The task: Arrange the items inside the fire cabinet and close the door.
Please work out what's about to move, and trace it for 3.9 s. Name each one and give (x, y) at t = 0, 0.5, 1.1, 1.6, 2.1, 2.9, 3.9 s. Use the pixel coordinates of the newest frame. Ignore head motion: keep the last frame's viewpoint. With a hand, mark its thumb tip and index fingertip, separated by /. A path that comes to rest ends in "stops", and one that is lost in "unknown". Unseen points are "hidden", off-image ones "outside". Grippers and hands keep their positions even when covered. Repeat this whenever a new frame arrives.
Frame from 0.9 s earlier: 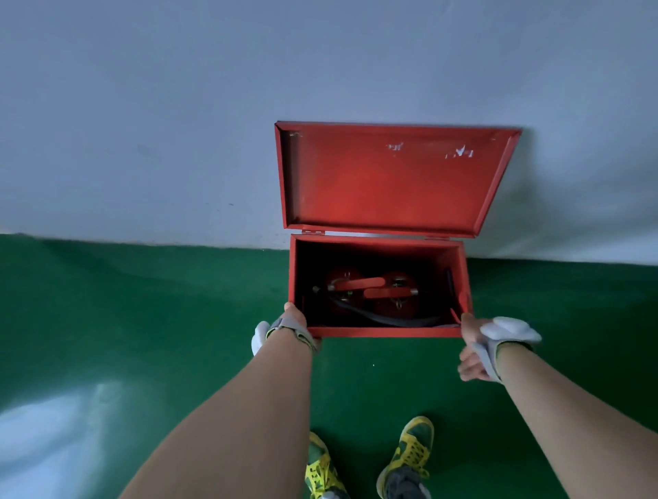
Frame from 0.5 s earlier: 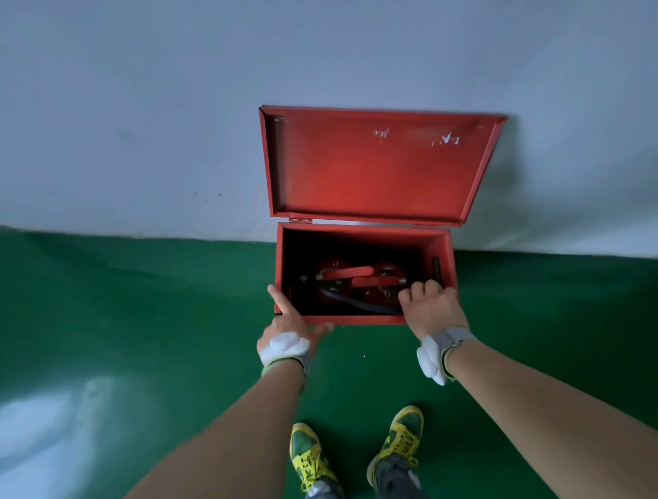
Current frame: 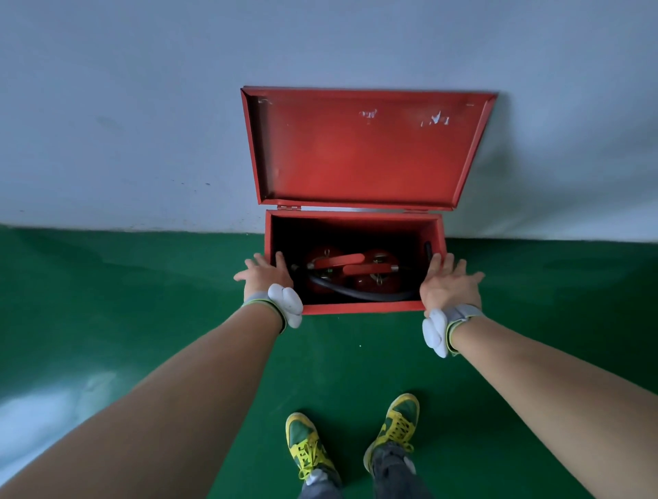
red metal cabinet lid: (363, 149) (363, 149) (363, 149) (361, 149) (367, 156) (358, 262) (358, 265)
left hand: (273, 281)/(275, 248) (272, 283)/(269, 261) (275, 288)/(267, 263) (296, 286)/(266, 237) (301, 177)/(299, 107) (297, 302)/(325, 275) (337, 314)/(343, 271)
right hand: (435, 301)/(443, 253) (444, 279)/(454, 254) (441, 287)/(449, 249) (453, 127)/(465, 96) (442, 124)/(458, 110) (426, 315)/(393, 268) (401, 304)/(393, 262)

